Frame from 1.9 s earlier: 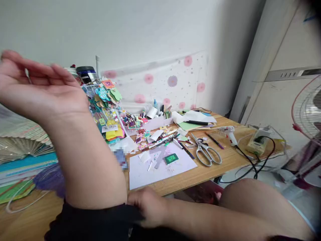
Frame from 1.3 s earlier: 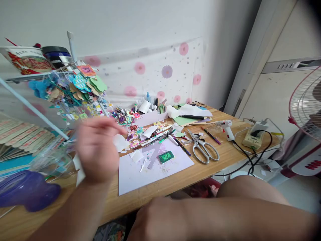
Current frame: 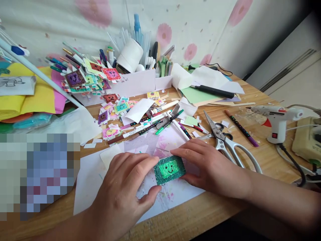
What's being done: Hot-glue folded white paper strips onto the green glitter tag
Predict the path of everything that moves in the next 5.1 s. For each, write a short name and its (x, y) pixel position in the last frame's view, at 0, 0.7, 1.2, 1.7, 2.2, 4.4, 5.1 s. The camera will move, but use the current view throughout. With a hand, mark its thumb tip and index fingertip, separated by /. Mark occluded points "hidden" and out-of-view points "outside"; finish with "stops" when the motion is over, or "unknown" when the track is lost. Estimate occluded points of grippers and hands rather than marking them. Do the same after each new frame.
green glitter tag: (170, 169) (166, 181) (167, 192) (192, 171) (204, 155) (174, 179) (174, 190)
left hand: (154, 182)/(159, 161) (154, 168)/(155, 162) (154, 173)/(151, 170) (97, 149)/(97, 145) (137, 200)/(148, 191) (164, 184)/(161, 164) (165, 196)/(164, 175)
right hand: (180, 172)/(170, 155) (183, 173)/(166, 164) (184, 180)/(166, 170) (203, 166)/(189, 154) (213, 158)/(204, 139) outside (209, 195)/(193, 167)

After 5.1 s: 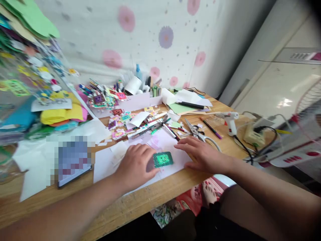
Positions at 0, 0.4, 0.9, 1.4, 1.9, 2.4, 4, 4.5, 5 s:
green glitter tag: (163, 159) (162, 161) (158, 156) (154, 150) (151, 147) (156, 152) (157, 155) stops
left hand: (158, 167)/(158, 155) (159, 175)/(155, 158) (153, 169)/(153, 154) (151, 153)/(145, 140) (151, 148)/(151, 147) (150, 159)/(153, 158) (154, 172)/(147, 180) (155, 175)/(148, 183) (159, 180)/(150, 188)
right hand: (186, 164)/(175, 147) (174, 163)/(163, 151) (168, 158)/(157, 148) (162, 157)/(156, 144) (171, 135)/(167, 130) (165, 160)/(160, 141) unknown

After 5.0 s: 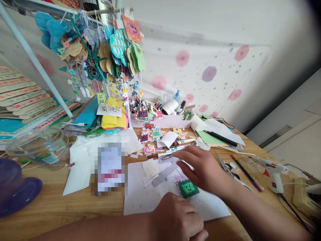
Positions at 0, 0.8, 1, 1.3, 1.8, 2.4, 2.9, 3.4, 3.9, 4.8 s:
folded white paper piece: (169, 139) (191, 158) (189, 167) (189, 178) (182, 174) (185, 178) (189, 185) (201, 220) (189, 207) (182, 180)
left hand: (203, 227)/(190, 232) (189, 174)/(187, 167) (190, 174)/(189, 176) (186, 168)/(188, 173) (186, 172)/(182, 165) (191, 176)/(187, 172) (196, 189)/(190, 187) (217, 226)/(216, 212) (205, 208)/(207, 213) (201, 199)/(192, 182)
right hand: (176, 162)/(171, 158) (224, 173)/(217, 157) (227, 190)/(217, 167) (222, 192)/(217, 178) (212, 182)/(206, 173) (214, 185)/(209, 180) (221, 190)/(221, 189) (229, 213)/(231, 212) (213, 193)/(216, 185) (204, 196)/(198, 185)

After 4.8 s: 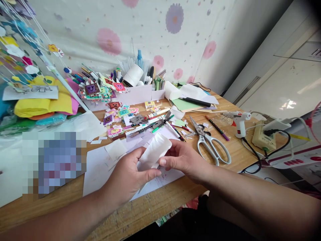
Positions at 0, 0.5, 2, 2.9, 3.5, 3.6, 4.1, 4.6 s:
folded white paper piece: (153, 153) (155, 155) (158, 149) (160, 153) (169, 136) (170, 141) (160, 158) (158, 154)
left hand: (162, 168)/(157, 153) (161, 169)/(159, 163) (158, 162)/(157, 164) (159, 162)/(158, 159) (149, 149)/(151, 154) (143, 143)/(153, 156) (148, 150)/(155, 149) (151, 153)/(154, 146)
right hand: (157, 165)/(159, 155) (157, 158)/(160, 159) (182, 145)/(171, 128) (181, 152)/(179, 146) (185, 137)/(183, 139) (192, 145)/(184, 143) (184, 157)/(175, 156) (180, 164)/(169, 158)

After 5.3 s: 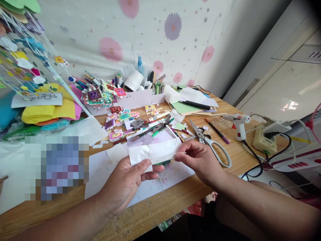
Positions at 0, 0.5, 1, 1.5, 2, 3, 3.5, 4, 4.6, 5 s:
folded white paper piece: (154, 152) (155, 152) (152, 149) (157, 152) (171, 167) (167, 175) (187, 169) (178, 168) (175, 166) (178, 166)
left hand: (152, 160)/(155, 161) (154, 160)/(157, 154) (154, 159)/(152, 149) (159, 161)/(152, 146) (178, 183)/(162, 159) (169, 189)/(155, 173) (175, 190)/(180, 186) (171, 184)/(174, 183) (168, 182)/(173, 183) (166, 180)/(174, 184)
right hand: (174, 157)/(180, 158) (173, 155)/(182, 155) (172, 153)/(180, 152) (172, 169)/(176, 142) (186, 187)/(186, 142) (186, 173)/(179, 152) (187, 165)/(177, 153) (195, 166)/(187, 160) (191, 181)/(181, 175) (200, 175)/(192, 168)

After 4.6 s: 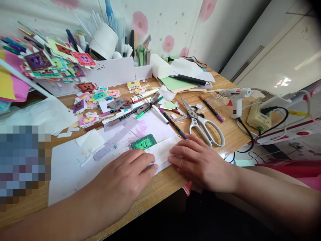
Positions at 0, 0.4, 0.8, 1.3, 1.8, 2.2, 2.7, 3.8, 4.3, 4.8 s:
large silver scissors: (200, 123) (200, 123) (197, 122) (218, 131) (225, 164) (217, 162) (213, 163) (209, 163) stops
left hand: (151, 172)/(159, 171) (149, 170)/(160, 172) (146, 167)/(161, 172) (147, 166)/(161, 167) (145, 163)/(161, 165) (147, 160)/(159, 161) (144, 160)/(159, 160) (146, 161)/(159, 162) stops
right hand: (180, 167)/(169, 161) (191, 159)/(181, 152) (201, 128)/(202, 118) (220, 146)/(221, 123) (243, 173)/(226, 153) (239, 169)/(218, 150) (235, 168)/(213, 152) (231, 168)/(210, 152) (226, 165)/(208, 153) (226, 169)/(205, 152)

